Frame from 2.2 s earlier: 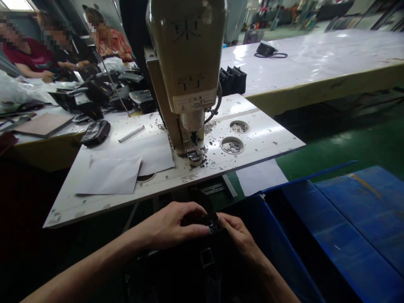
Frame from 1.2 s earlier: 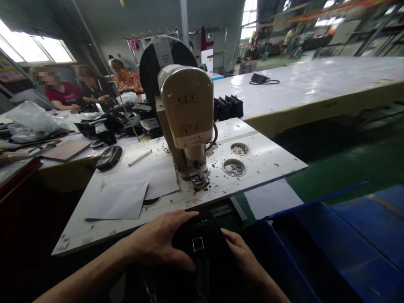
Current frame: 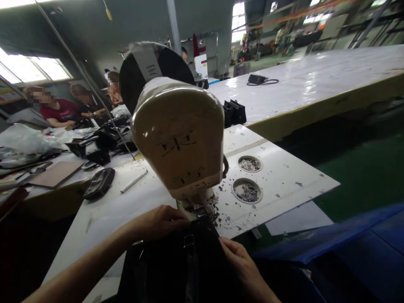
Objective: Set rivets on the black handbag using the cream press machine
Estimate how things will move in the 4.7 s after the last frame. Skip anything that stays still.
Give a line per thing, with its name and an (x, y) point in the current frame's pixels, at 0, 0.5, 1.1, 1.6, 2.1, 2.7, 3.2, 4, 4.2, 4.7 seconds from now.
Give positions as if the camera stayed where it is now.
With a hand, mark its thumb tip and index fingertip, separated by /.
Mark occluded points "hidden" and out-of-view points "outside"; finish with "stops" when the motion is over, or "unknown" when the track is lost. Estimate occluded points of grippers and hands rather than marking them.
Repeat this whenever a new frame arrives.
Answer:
black leather handbag: (180, 268) (179, 246) (187, 262) outside outside outside outside (189, 279) (192, 273) (189, 259)
left hand: (191, 222)/(188, 231) (191, 212)/(181, 226) (189, 302)/(208, 224) (201, 272)/(187, 267) outside outside/(216, 302) outside/(211, 265) (184, 297)/(209, 231) (187, 296)/(209, 225) (189, 285)/(208, 217)
right hand: (217, 239)/(208, 249) (211, 225)/(202, 243) (211, 229)/(207, 250) (212, 271)/(209, 296) (223, 290)/outside (221, 283)/outside (212, 258)/(210, 278) (211, 233)/(202, 251) (213, 229)/(205, 245) (209, 222)/(209, 242)

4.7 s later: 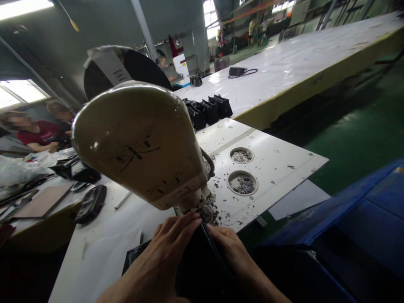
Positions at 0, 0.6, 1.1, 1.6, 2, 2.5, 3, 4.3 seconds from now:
black leather handbag: (189, 269) (190, 248) (195, 242) (194, 240) stops
left hand: (193, 298)/(203, 221) (187, 262)/(201, 215) (191, 258)/(201, 213) (189, 264)/(197, 211) (191, 261)/(199, 209) (186, 263)/(195, 211) (190, 270)/(196, 210) (190, 267)/(197, 211)
right hand: (207, 225)/(210, 245) (208, 223)/(207, 238) (209, 222)/(203, 237) (208, 219)/(202, 235) (210, 218)/(204, 230) (210, 217)/(205, 229) stops

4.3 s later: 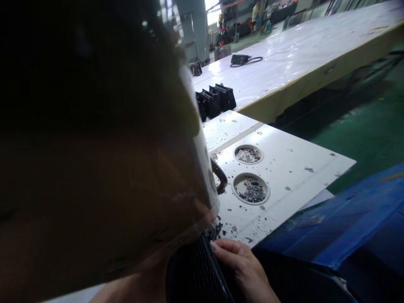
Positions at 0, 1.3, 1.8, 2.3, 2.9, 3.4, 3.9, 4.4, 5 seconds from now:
black leather handbag: (194, 274) hidden hidden hidden outside outside outside (191, 302) (194, 283)

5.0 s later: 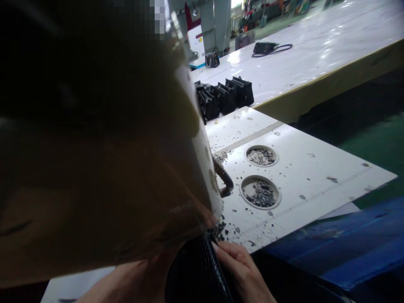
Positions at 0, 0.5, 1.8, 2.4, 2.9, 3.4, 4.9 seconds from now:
left hand: (181, 298)/(206, 231) (175, 299)/(202, 238) outside/(200, 238) outside/(197, 232) stops
right hand: (212, 244)/(214, 267) (212, 243)/(211, 266) (213, 239)/(209, 255) (211, 244)/(211, 267) stops

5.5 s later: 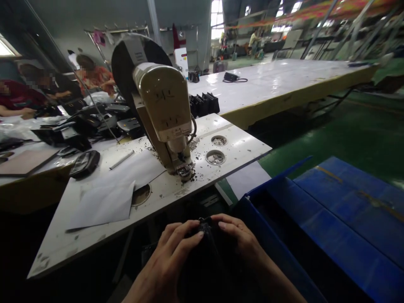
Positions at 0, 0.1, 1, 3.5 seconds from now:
black leather handbag: (205, 265) (208, 263) (219, 257) (203, 249)
left hand: (203, 290)/(204, 236) (206, 297)/(204, 234) (220, 279)/(220, 226) (166, 243)/(186, 217)
right hand: (218, 223)/(209, 220) (221, 225)/(211, 222) (233, 230)/(217, 219) (221, 226)/(212, 208)

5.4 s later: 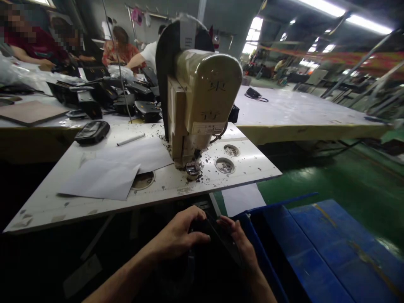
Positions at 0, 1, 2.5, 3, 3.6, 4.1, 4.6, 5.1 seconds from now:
black leather handbag: (205, 261) (193, 270) (188, 280) (187, 280) (194, 268) (194, 249) (193, 267) (192, 267)
left hand: (208, 239)/(206, 225) (201, 239)/(206, 238) (203, 243)/(205, 243) (199, 250)/(213, 253) (190, 302)/(206, 245) (188, 261)/(201, 235) (184, 299)/(197, 242) (190, 282)/(200, 245)

